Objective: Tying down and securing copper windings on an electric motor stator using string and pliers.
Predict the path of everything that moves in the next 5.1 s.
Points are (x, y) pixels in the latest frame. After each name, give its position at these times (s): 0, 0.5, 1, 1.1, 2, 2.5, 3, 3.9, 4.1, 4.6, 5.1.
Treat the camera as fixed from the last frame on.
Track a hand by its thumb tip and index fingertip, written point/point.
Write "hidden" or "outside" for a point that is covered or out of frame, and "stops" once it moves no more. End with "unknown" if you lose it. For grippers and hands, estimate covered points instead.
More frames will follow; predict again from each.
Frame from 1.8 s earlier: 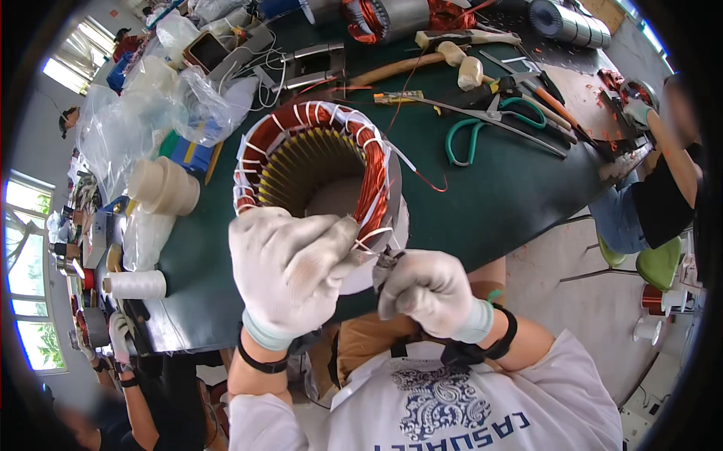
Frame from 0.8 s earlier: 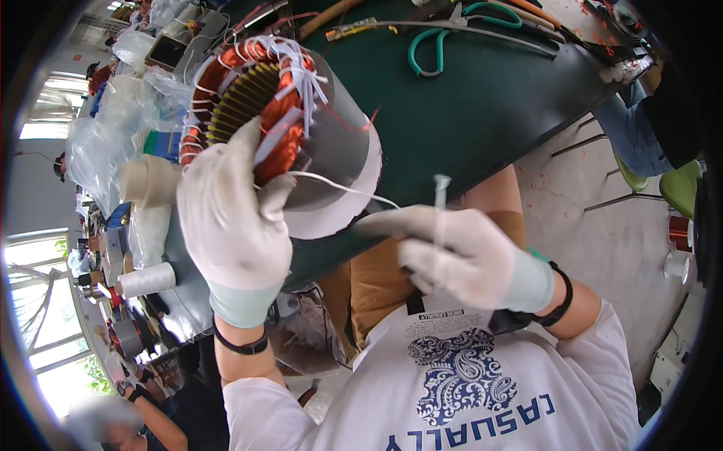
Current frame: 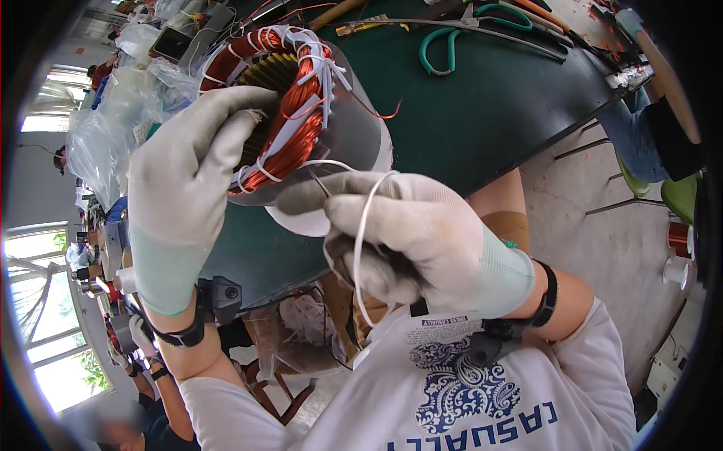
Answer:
stator with copper windings: (291, 115) (260, 104) (260, 104) (260, 104) (275, 105) (268, 114) (263, 110) (263, 110) (263, 110) (263, 110) (238, 102)
white lacing string: (367, 209) (332, 142) (450, 133) (346, 186) (326, 169) (355, 185) (291, 171) (389, 183) (287, 197) (288, 227) (276, 114)
metal lacing needle: (320, 185) (338, 170) hidden hidden hidden (438, 199) (302, 185) hidden hidden hidden outside
left hand: (241, 114)/(252, 97) (72, 135)/(75, 86) (357, 236)/(372, 202) (409, 269)/(430, 238) (310, 155)/(273, 140) (281, 193)/(241, 153) (218, 110)/(228, 101) (314, 272)/(334, 243) (344, 301)/(356, 279) (340, 21)/outside (275, 160)/(255, 136)
right hand: (340, 211)/(310, 240) (437, 184)/(347, 132) (648, 117)/(636, 105) (443, 158)/(420, 147) (359, 242)/(350, 223) (470, 211)/(437, 193) (321, 202)/(295, 207) (605, 212)/(583, 170) (322, 228)/(299, 247) (337, 288)/(323, 273) (350, 29)/(306, 84)

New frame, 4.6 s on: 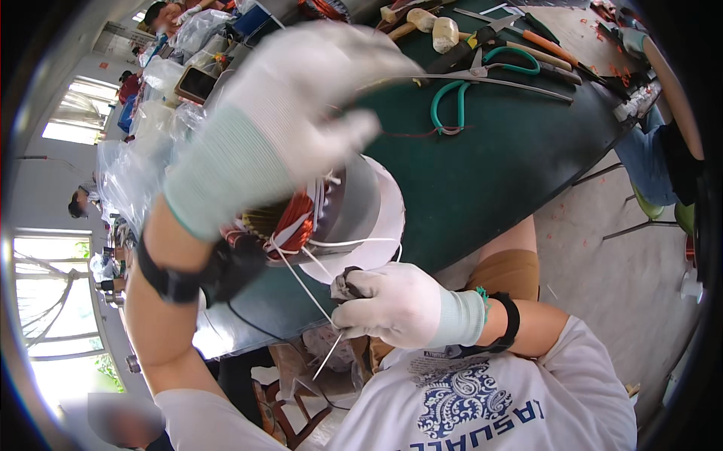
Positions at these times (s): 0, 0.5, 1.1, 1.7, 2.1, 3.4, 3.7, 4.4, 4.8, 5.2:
stator with copper windings: (307, 209) (266, 182) (272, 178) (290, 194) (291, 194) (296, 189) (307, 187) (290, 177) (299, 180) (306, 181)
white lacing string: (314, 282) (302, 241) (326, 242) (392, 259) (390, 250) (341, 222) (465, 215) (300, 303) (343, 238) (491, 230)
metal lacing needle: hidden (379, 99) hidden hidden hidden (418, 259) (412, 249) (382, 204) hidden hidden
left hand: (352, 109)/(411, 61) (303, 228)/(285, 213) (309, 242)/(290, 234) (307, 234)/(286, 228) (310, 242)/(279, 218) (162, 217)/(166, 181) (304, 232)/(312, 209) (320, 244)/(293, 212) (313, 224)/(295, 209) (307, 226)/(289, 211)
right hand: (354, 332)/(342, 321) (350, 185)/(323, 206) (356, 299)/(359, 304) (483, 279)/(447, 261) (473, 255)/(442, 238) (394, 251)/(363, 238) (682, 247)/(683, 223) (319, 291)/(314, 325) (349, 309)/(353, 299) unknown

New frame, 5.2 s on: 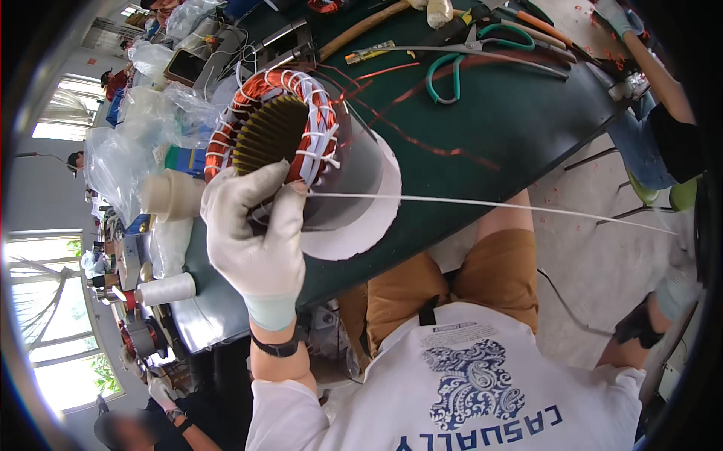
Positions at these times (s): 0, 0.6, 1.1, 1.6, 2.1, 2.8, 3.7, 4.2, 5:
stator with copper windings: (291, 150) (294, 150) (289, 153) (290, 154) (287, 154) (276, 143) (289, 154) stops
white lacing string: (486, 204) (427, 219) (416, 222) (400, 203) (393, 206) hidden (339, 256) (356, 165) (377, 159)
metal lacing needle: hidden hidden (342, 147) (330, 134) (314, 149) (297, 168) hidden hidden hidden
left hand: (293, 196)/(274, 178) (302, 205)/(282, 178) (297, 202)/(268, 178) (296, 199)/(264, 176) (295, 196)/(263, 171) (301, 197)/(280, 170) (295, 198)/(267, 177) (297, 196)/(270, 174) (306, 185)/(282, 167)

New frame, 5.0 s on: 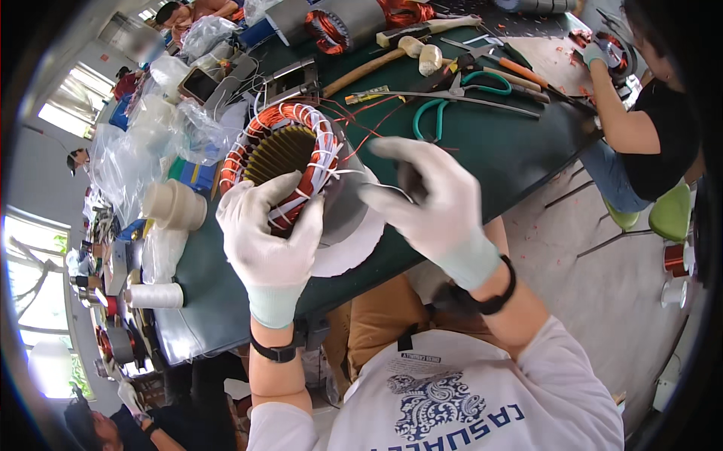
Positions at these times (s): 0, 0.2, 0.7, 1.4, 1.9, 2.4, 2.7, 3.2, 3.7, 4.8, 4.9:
white lacing string: (367, 184) (357, 202) (374, 310) (388, 246) (375, 245) (366, 233) (365, 253) (377, 252) (366, 252) (387, 243) (396, 240)
green-handled scissors: (455, 96) (455, 96) (455, 96) (455, 96) (455, 96) (455, 96) (455, 96) (441, 100) (509, 121) (424, 183) (421, 182)
long thin metal file: (463, 99) (463, 99) (463, 99) (455, 94) (410, 65) (415, 99) (412, 94) (412, 86) stops
dark wrapped wooden stick: (522, 92) (522, 92) (522, 92) (522, 92) (522, 92) (522, 92) (522, 92) (522, 92) (542, 147) hidden hidden
left hand: (306, 202)/(288, 183) (305, 205)/(287, 186) (311, 207)/(293, 186) (374, 291)/(384, 290) (366, 300)/(378, 289) (374, 261)/(396, 233) (374, 275)/(396, 263) (383, 266)/(406, 255) (368, 275)/(388, 259) (396, 279)/(399, 269) (401, 280)/(405, 269)
right hand: (403, 178)/(404, 155) (385, 230)/(383, 252) (374, 248)/(354, 260) (501, 122)/(497, 113) (449, 103)/(470, 80) (453, 109)/(452, 81) (441, 84)/(442, 80) (434, 121)/(453, 72) (506, 124)/(501, 113) (445, 224)/(408, 176) (439, 226)/(405, 182)

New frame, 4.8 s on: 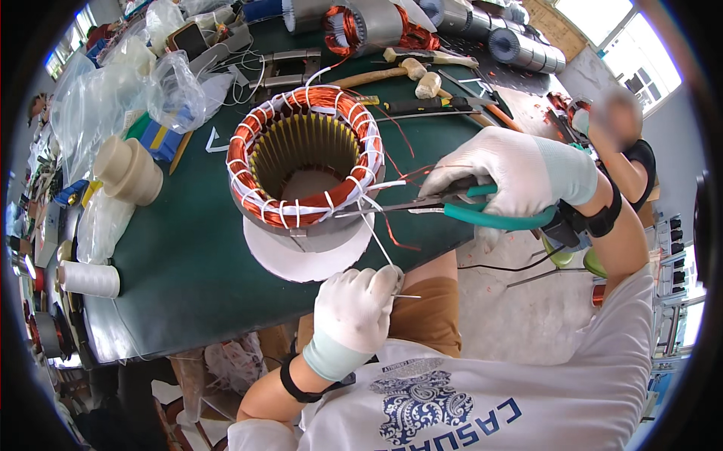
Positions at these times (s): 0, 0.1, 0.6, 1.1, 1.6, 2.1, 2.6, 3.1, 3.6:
stator with copper windings: (305, 167) (305, 167) (305, 167) (305, 167) (305, 167) (294, 183) (317, 142) (266, 198) (293, 190)
white lacing string: (384, 254) (389, 252) (401, 298) (195, 280) hidden hidden hidden hidden hidden
green-handled scissors: (452, 205) (449, 204) (446, 163) (435, 144) stops
dark wrapped wooden stick: hidden hidden hidden (503, 198) (503, 198) (503, 198) (503, 198) (481, 188) (450, 96)
white paper disc: (307, 237) (307, 237) (307, 237) (307, 237) (307, 237) (315, 238) (303, 197) stops
left hand: (389, 289)/(394, 279) (389, 291)/(395, 280) (370, 319)/(377, 307) (191, 219)/(201, 226) (219, 54)/(215, 16) (297, 294)/(242, 252) (272, 249)/(240, 210) (244, 295)/(237, 268) (256, 293)/(236, 257)
right hand: (466, 243)/(429, 195) (464, 244)/(427, 200) (472, 210)/(456, 180) (506, 242)/(482, 246) (457, 201)/(452, 195) (403, 230)/(404, 194) (338, 240)/(357, 190) (500, 207)/(498, 177) (600, 11)/(589, 9)

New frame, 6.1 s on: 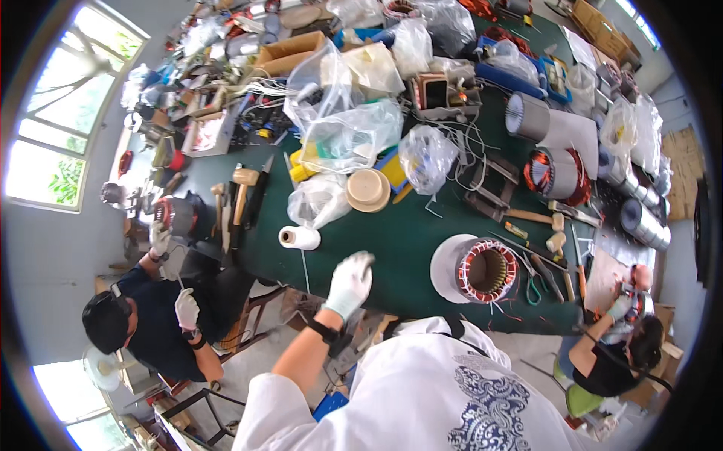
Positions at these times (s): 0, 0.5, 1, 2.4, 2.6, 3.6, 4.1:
stator with copper windings: (480, 269) (480, 269) (480, 269) (486, 274) (470, 271) (453, 255) (459, 257)
clear plastic bag: (352, 135) (334, 120) (329, 139) (365, 135) stops
dark brown flat block: hidden hidden hidden (541, 333) (510, 352) (456, 304) (470, 325)
left hand: (362, 271)/(364, 259) (316, 128)/(298, 95) (394, 125)/(391, 126) (465, 307)/(476, 291) (458, 303)/(459, 288) (439, 304)/(450, 286) (452, 296)/(465, 298)

